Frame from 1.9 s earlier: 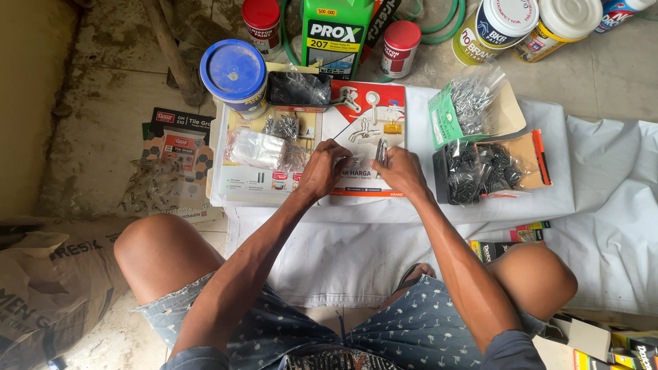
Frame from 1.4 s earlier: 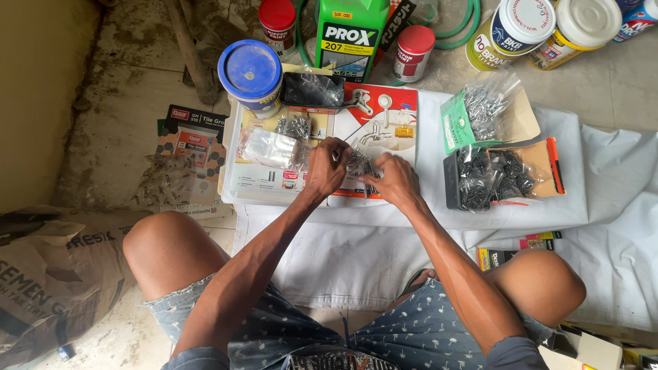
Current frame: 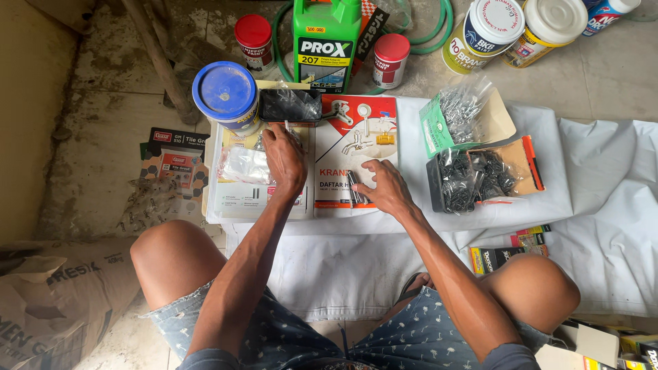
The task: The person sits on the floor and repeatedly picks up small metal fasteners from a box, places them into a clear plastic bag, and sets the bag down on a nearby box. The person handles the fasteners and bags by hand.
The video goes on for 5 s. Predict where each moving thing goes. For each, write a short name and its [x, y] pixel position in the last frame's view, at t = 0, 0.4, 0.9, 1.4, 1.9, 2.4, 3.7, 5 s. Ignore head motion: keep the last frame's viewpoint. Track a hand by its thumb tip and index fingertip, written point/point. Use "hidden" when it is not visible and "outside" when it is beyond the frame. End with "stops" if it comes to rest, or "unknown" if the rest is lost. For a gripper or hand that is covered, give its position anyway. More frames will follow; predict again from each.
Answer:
small clear bag of nails: [292, 138] [283, 139] stops
small clear bag of nails: hidden hidden hidden hidden hidden [480, 134] [356, 165] [351, 163]
left hand: [289, 141]/[283, 135] [304, 152]/[305, 149] [302, 164]/[298, 163] [315, 164]/[306, 153] [346, 175]/[345, 173] [346, 179]/[347, 175] [361, 159]/[358, 152] [348, 154]/[343, 147]
right hand: [357, 188]/[365, 167] [357, 189]/[364, 168] [358, 190]/[364, 170] [362, 186]/[367, 167] [483, 123]/[481, 110] [478, 130]/[479, 122] [358, 157]/[361, 150] [359, 157]/[360, 151]

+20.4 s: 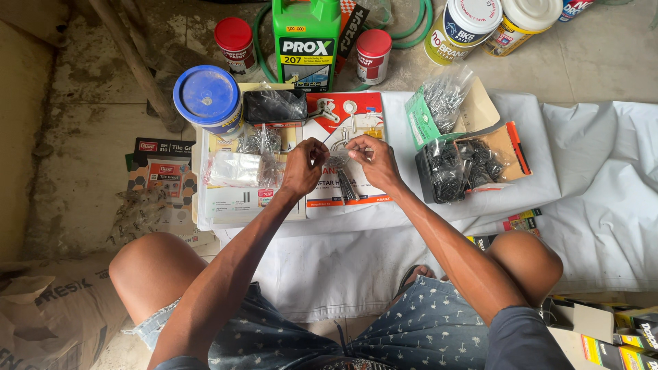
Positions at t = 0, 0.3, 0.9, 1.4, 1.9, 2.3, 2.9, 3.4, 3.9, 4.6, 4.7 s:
small metal stapler: [347, 187] [347, 187] [347, 187] [347, 187] [347, 187] [347, 187] [347, 187] [347, 187] [347, 185] [341, 141] [341, 141]
right hand: [349, 152]/[346, 146] [350, 152]/[347, 148] [351, 150]/[347, 147] [351, 152]/[346, 148] [343, 158]/[344, 154] [345, 157]/[344, 156] [346, 156]/[347, 157] [342, 159]/[347, 148] [341, 197]/[351, 187] [337, 152]/[338, 139] [337, 151]/[338, 138]

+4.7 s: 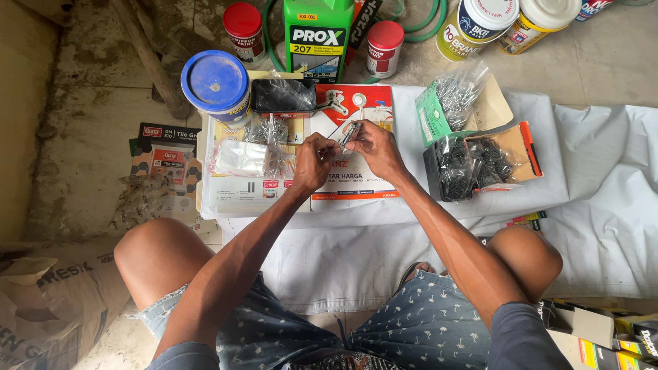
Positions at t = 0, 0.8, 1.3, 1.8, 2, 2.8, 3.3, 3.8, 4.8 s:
small metal stapler: [351, 134] [349, 136] [348, 136] [350, 136] [349, 134] [361, 151] [362, 152] [365, 158] [371, 158]
small clear bag of nails: [336, 152] [338, 155] [338, 155] [340, 155] [340, 154] [343, 153] [301, 135] [280, 128] [289, 133]
left hand: [336, 149]/[338, 151] [337, 151]/[341, 151] [338, 152]/[341, 151] [339, 153]/[344, 150] [337, 151]/[340, 149] [335, 151]/[333, 147] [307, 140]/[300, 135] [298, 143]/[282, 128] [336, 171]/[341, 166]
right hand: [346, 144]/[347, 130] [344, 145]/[345, 132] [343, 145]/[343, 137] [345, 143]/[348, 140] [345, 141]/[348, 138] [349, 160]/[356, 136] [351, 156]/[354, 138] [365, 157]/[371, 143] [466, 102]/[471, 93]

